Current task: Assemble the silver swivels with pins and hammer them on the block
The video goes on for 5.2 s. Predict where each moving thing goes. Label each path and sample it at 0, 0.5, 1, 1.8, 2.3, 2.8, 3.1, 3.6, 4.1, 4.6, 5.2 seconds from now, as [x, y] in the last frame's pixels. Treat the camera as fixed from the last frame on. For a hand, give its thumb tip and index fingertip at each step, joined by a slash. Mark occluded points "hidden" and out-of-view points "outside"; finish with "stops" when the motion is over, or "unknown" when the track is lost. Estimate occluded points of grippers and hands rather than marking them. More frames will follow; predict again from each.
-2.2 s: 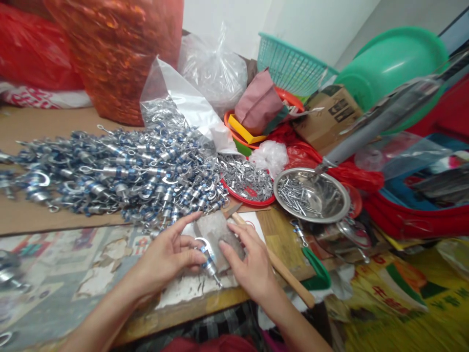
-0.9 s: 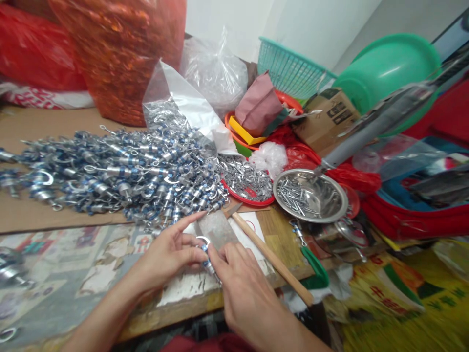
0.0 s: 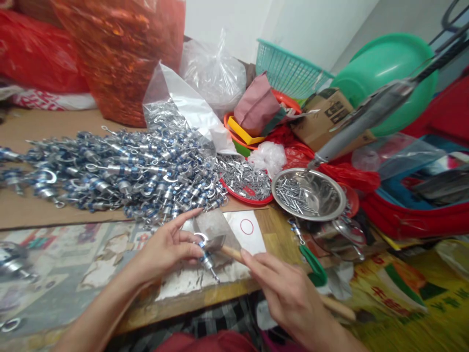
wooden-handled hammer: [273, 276] [263, 233] [260, 243] stops
silver swivel hook with blue bands: [207, 260] [208, 258] [228, 273] [224, 243] [217, 241] [213, 240] [220, 243] [220, 249] [216, 250] stops
left hand: [208, 249]/[200, 211] [205, 249]/[207, 233] [219, 264]/[222, 262] [215, 240]/[218, 239] [211, 243]/[214, 228] [211, 243]/[218, 238] [211, 241]/[214, 243] [213, 243]/[215, 250] [206, 247]/[214, 253] [209, 251]/[208, 237] [217, 252]/[204, 219]
right hand: [267, 272]/[244, 250] [245, 227]/[240, 211] [219, 224]/[213, 210] [241, 186]/[241, 183] [234, 212]/[225, 211] [228, 240]/[211, 248] [230, 254]/[218, 249] [223, 256]/[216, 250] [231, 262]/[210, 261] [218, 261]/[210, 255] [242, 192]/[238, 188]

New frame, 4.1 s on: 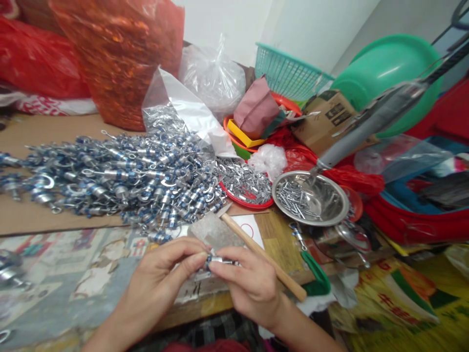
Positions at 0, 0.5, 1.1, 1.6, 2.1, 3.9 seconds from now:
silver swivel hook with blue bands: [212, 259] [209, 261] [210, 261] [211, 258] [210, 260] outside
left hand: [203, 256]/[211, 262] [206, 259]/[206, 243] [215, 260]/[202, 224] [213, 259]/[198, 220] [213, 261]/[198, 222] [153, 265]/[143, 252]
right hand: [229, 271]/[206, 271] [215, 270]/[207, 263] [242, 196]/[238, 192] [217, 243]/[215, 246] [228, 232]/[219, 227] [255, 205]/[251, 200]

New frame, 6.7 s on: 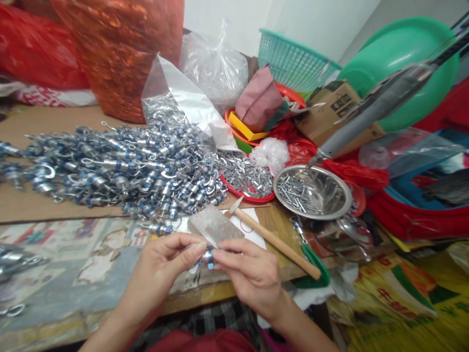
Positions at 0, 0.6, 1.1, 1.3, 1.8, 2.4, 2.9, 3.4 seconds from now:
left hand: [205, 245]/[208, 249] [212, 243]/[198, 216] [208, 243]/[195, 214] [208, 244]/[196, 214] stops
right hand: [223, 261]/[208, 256] [250, 192]/[245, 192] [244, 191]/[238, 191] [224, 231]/[219, 235] [217, 257]/[208, 251] [255, 227]/[252, 212] [228, 223]/[224, 222] [220, 250]/[210, 253]

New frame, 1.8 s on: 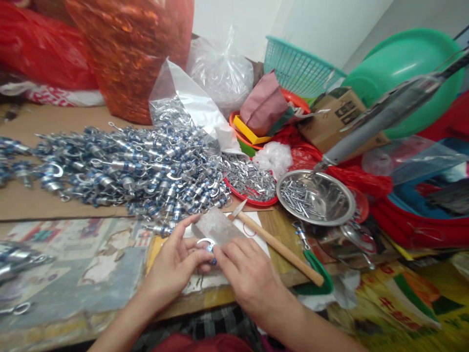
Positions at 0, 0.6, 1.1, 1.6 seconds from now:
right hand: [221, 261]/[212, 254] [258, 231]/[255, 216] [232, 226]/[228, 225] [224, 254]/[214, 256]

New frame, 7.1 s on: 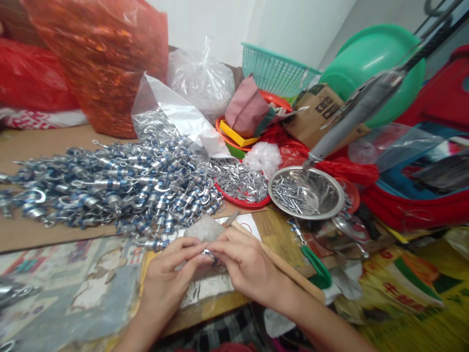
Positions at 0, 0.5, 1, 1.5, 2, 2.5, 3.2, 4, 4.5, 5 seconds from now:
wooden-handled hammer: [271, 256] [271, 256] [271, 256] [271, 256] [271, 256] [271, 256] [267, 251] [273, 278] [267, 251] [267, 251]
silver swivel hook with blue bands: [210, 255] [211, 260] [209, 263] [209, 263] [208, 264] [206, 264] [208, 264] [208, 264] [212, 264] [210, 258]
left hand: [203, 254]/[211, 254] [200, 252]/[203, 259] [205, 259]/[205, 252] [209, 263]/[197, 230] [206, 263]/[200, 225] [207, 267]/[201, 225] [207, 266]/[199, 224] [208, 267]/[196, 221] [206, 264]/[208, 259] [205, 261]/[207, 246]
right hand: [222, 251]/[202, 255] [224, 273]/[208, 269] [218, 274]/[210, 266] [251, 191]/[248, 193] [226, 223]/[222, 223] [215, 260]/[203, 261] [254, 249]/[252, 240] [265, 275]/[252, 252] [252, 191]/[248, 191] [238, 201]/[234, 201]

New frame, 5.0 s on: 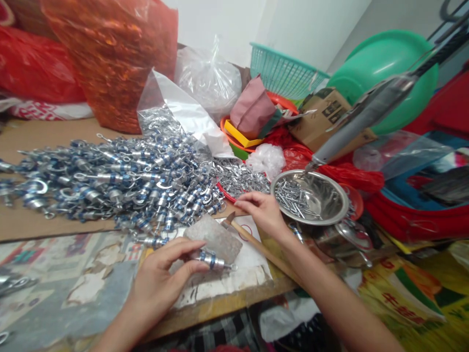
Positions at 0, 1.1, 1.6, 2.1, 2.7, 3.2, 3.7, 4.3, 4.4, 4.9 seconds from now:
wooden-handled hammer: [265, 251] [265, 251] [265, 251] [265, 251] [265, 251] [265, 251] [264, 252] [254, 244] [256, 245] [222, 220]
left hand: [205, 261]/[208, 246] [206, 262]/[211, 269] [210, 266]/[198, 234] [209, 262]/[192, 228] [210, 263]/[192, 228] [211, 265]/[193, 227] [210, 264]/[194, 228] [211, 267]/[207, 254] [211, 267]/[208, 252] [210, 266]/[194, 228]
right hand: [241, 201]/[236, 202] [230, 274]/[210, 275] [220, 253]/[214, 249] [248, 193]/[246, 194] [223, 228]/[218, 228] [199, 257]/[194, 252] [257, 252]/[253, 241] [244, 237]/[240, 226] [246, 238]/[242, 227] [204, 266]/[189, 260]

